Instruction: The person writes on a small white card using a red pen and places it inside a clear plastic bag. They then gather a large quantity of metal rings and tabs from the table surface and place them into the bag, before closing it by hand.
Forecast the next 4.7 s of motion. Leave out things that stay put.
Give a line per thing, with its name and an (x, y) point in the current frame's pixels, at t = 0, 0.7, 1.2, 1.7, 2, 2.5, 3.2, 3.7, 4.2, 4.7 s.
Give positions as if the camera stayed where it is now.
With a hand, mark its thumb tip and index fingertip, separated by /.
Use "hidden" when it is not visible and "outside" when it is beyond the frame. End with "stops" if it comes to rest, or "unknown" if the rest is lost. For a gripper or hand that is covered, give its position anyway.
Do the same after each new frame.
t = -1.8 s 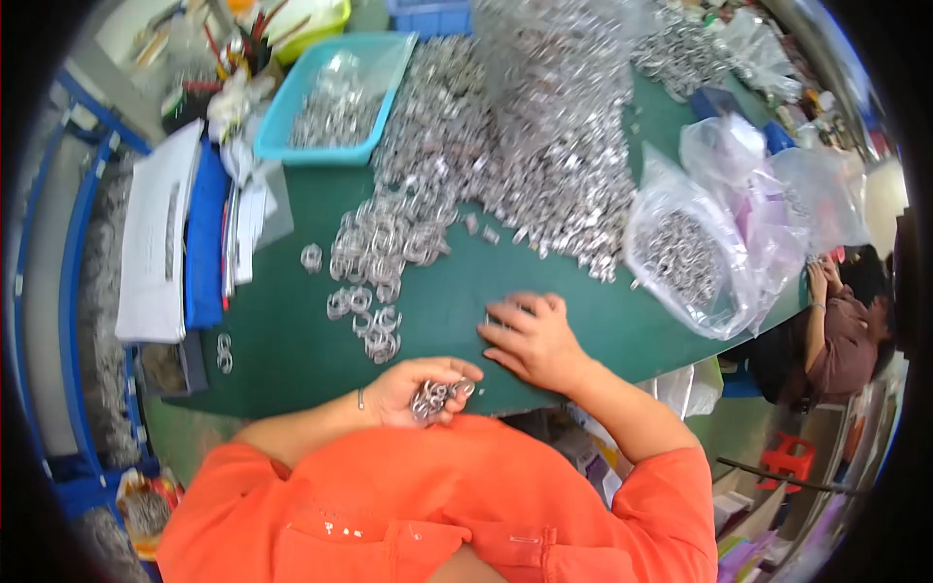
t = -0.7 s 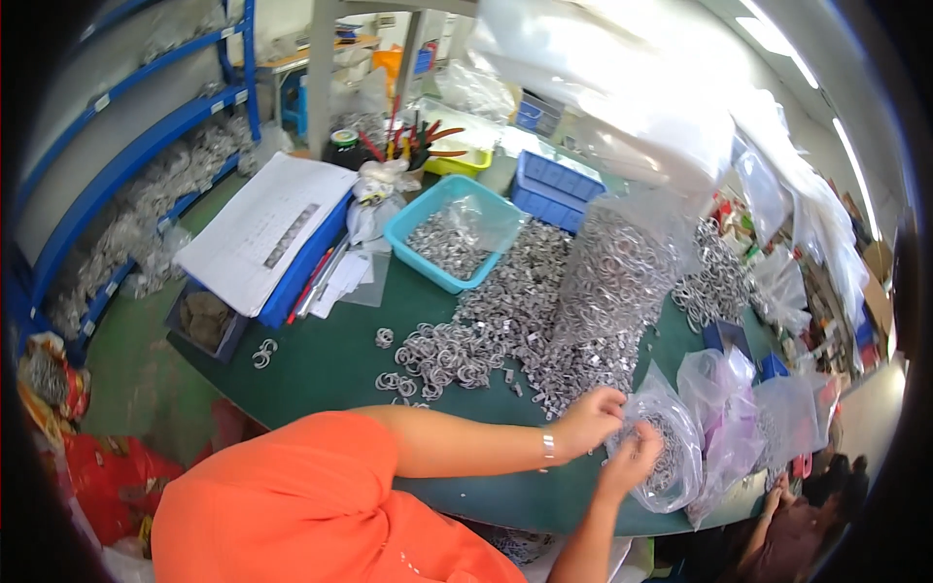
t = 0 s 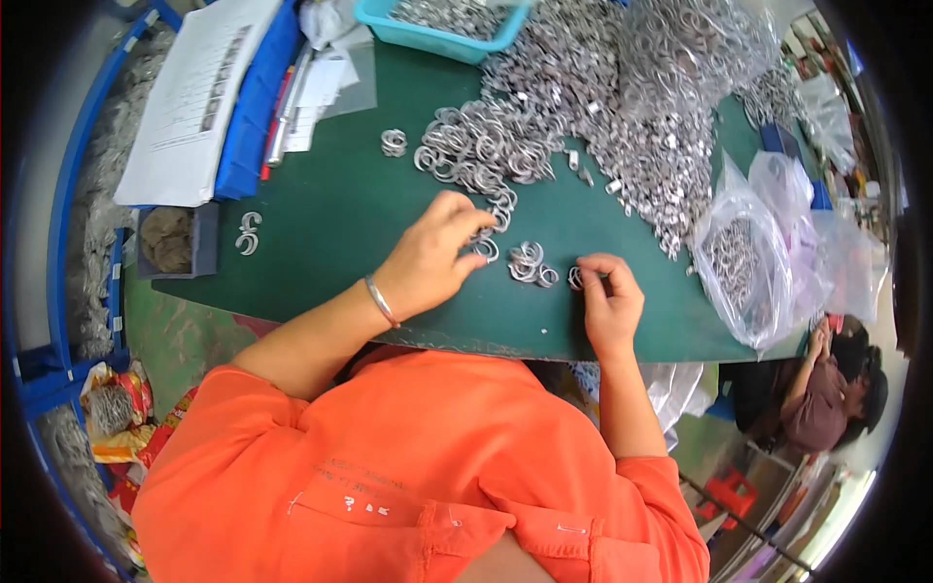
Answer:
small cluster of metal rings: (525, 261) (525, 261) (525, 261) (597, 259) (605, 253) (608, 270) hidden hidden hidden hidden
open metal ring: (547, 275) (547, 275) (547, 275) (547, 275) (547, 275) (547, 275) (511, 299) (590, 283) hidden hidden
left hand: (477, 259)/(492, 220) (447, 222)/(456, 202) (454, 215)/(458, 201) (447, 220)/(452, 206) (446, 221)/(451, 209) (448, 221)/(452, 210) (457, 236)/(465, 232) (418, 206)/(423, 201) (424, 206)/(426, 202) (476, 212)/(478, 194)
right hand: (588, 269)/(585, 265) (600, 298)/(604, 287) (536, 302)/(548, 248) (606, 269)/(609, 268) (598, 277)/(615, 232) (623, 269)/(617, 256) (498, 308)/(506, 281) (617, 272)/(625, 285) (577, 300)/(578, 283) (523, 255)/(517, 224)

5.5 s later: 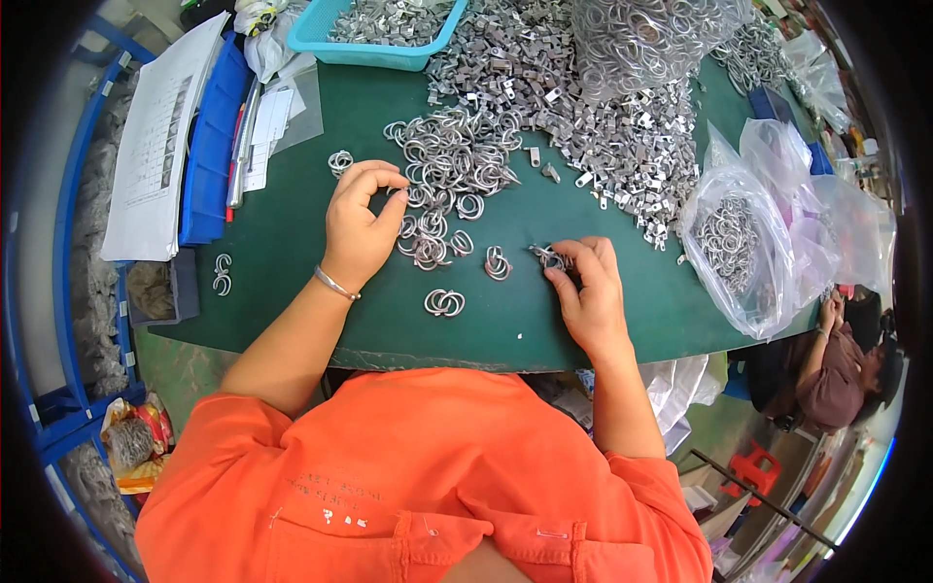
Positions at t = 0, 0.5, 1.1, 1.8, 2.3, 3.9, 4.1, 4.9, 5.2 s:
small cluster of metal rings: (551, 258) (569, 286) (535, 268) hidden hidden hidden hidden hidden hidden
small cluster of metal rings: (497, 264) (497, 264) (497, 264) (497, 264) (731, 253) hidden hidden hidden hidden
right hand: (553, 270)/(563, 251) (587, 283)/(590, 278) (534, 296)/(546, 274) (676, 233)/(688, 218) (696, 227)/(715, 226) (587, 252)/(598, 235) (606, 248)/(603, 240) (715, 226)/(734, 213) (530, 254)/(536, 224)

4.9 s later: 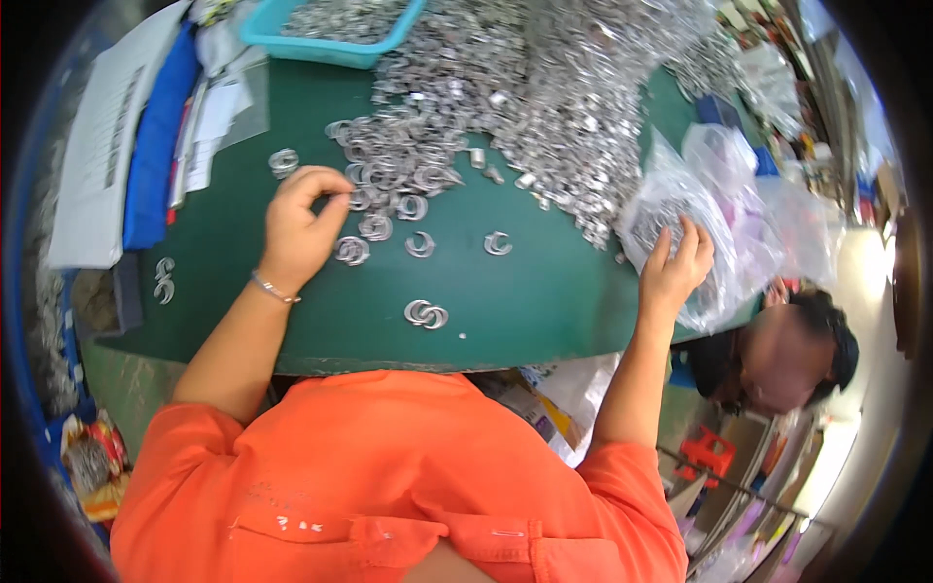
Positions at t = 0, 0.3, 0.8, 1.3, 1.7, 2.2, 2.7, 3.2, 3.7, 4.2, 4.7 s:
pair of metal rings: (426, 313) (426, 313) (426, 313) (426, 313) (426, 313) (426, 313) (426, 313) (426, 313) (426, 313) (411, 326) hidden
small cluster of metal rings: hidden hidden hidden (470, 241) (499, 256) hidden hidden hidden hidden hidden hidden
small cluster of metal rings: hidden hidden hidden hidden (388, 263) (388, 263) (500, 235) (453, 245) hidden hidden hidden
left hand: (343, 196)/(344, 189) (351, 195)/(354, 187) (378, 220)/(379, 188) (391, 251)/(392, 242) (353, 199)/(352, 197) (370, 206)/(372, 198) (361, 200)/(365, 192) (364, 199)/(369, 192) (338, 173)/(344, 165) (340, 171)/(344, 163) (317, 174)/(323, 167)
right hand: (658, 228)/(678, 216) (474, 256)/(481, 227) (683, 223)/(695, 212) (486, 243)/(477, 228) (488, 267)/(494, 242) (411, 267)/(405, 245) (485, 245)/(498, 246) (447, 259)/(454, 239) (400, 308)/(394, 233) (414, 354)/(408, 317) (543, 251)/(558, 270)

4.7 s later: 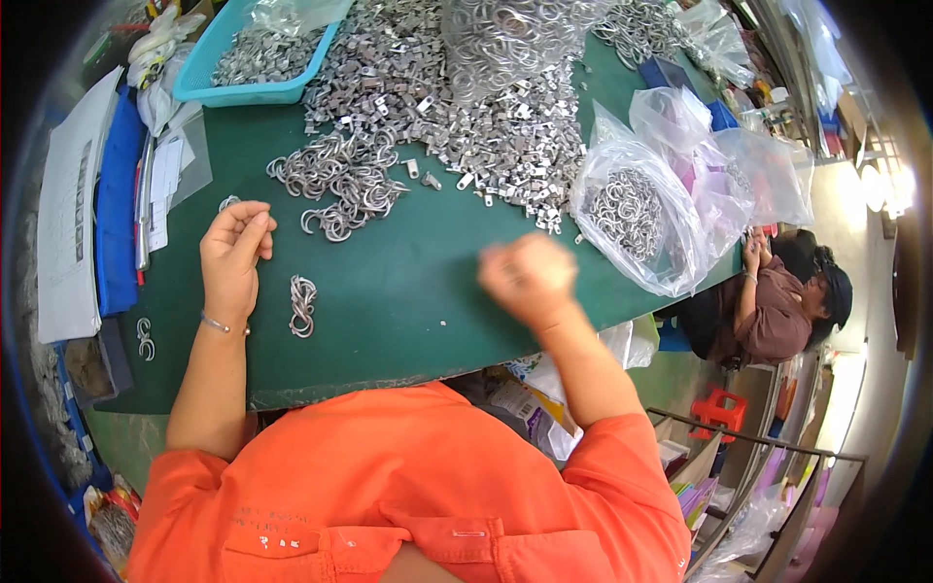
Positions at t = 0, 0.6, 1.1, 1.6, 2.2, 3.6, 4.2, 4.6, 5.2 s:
tangled bunch of metal rings: hidden hidden hidden (392, 250) (421, 267) (480, 283) (486, 274) (459, 273) hidden
left hand: (262, 215)/(266, 206) (272, 215)/(276, 206) (310, 225)/(309, 203) (343, 247)/(338, 241) (299, 208)/(295, 206) (299, 212)/(295, 209) unknown
right hand: (494, 248)/(512, 264) (539, 210)/(549, 199) (659, 208)/(668, 195) (415, 272)/(407, 258) (434, 265)/(436, 252) (476, 303)/(486, 274) (485, 295)/(497, 269) (436, 270)/(446, 263) (418, 302)/(422, 291)

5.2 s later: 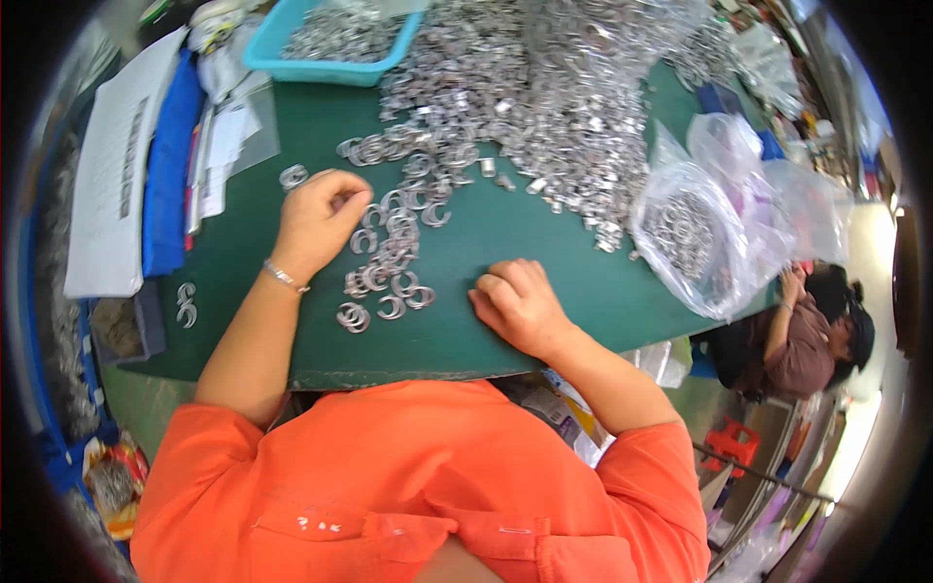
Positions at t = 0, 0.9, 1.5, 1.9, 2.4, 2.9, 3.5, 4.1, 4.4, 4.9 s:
tangled bunch of metal rings: hidden hidden hidden (519, 261) (552, 268) (569, 272) (523, 274) (507, 249) (489, 257) (671, 244)
left hand: (364, 196)/(362, 193) (358, 195)/(356, 193) (376, 196)/(373, 193) (367, 195)/(363, 190) (365, 192)/(361, 187) (404, 220)/(402, 214) (357, 229)/(356, 226) (295, 205)/(294, 202) (300, 209)/(299, 206) (289, 210)/(290, 206)
right hand: (476, 297)/(483, 287) (607, 248)/(612, 243) (418, 275)/(401, 242) (512, 262)/(520, 246) (561, 272)/(559, 259) (590, 278)/(585, 256) (523, 284)/(526, 267) (491, 268)/(509, 211) (477, 277)/(481, 238) (662, 226)/(665, 224)

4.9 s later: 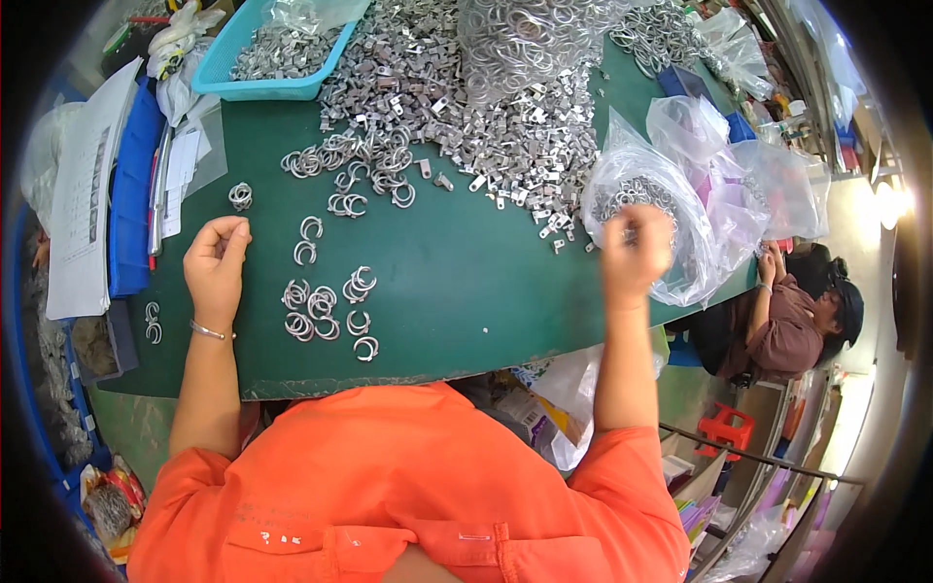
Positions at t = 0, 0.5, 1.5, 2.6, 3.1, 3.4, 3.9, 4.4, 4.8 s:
tangled bunch of metal rings: hidden hidden (495, 246) (493, 270) (488, 264) (475, 279) (472, 280) hidden hidden
right hand: (621, 216)/(623, 213) (375, 230)/(356, 194) (529, 252)/(533, 248) (499, 286)/(504, 274) (481, 268)/(482, 249) (477, 279)/(447, 256) (454, 290)/(445, 245) (415, 279)/(379, 243) (409, 287)/(366, 278)

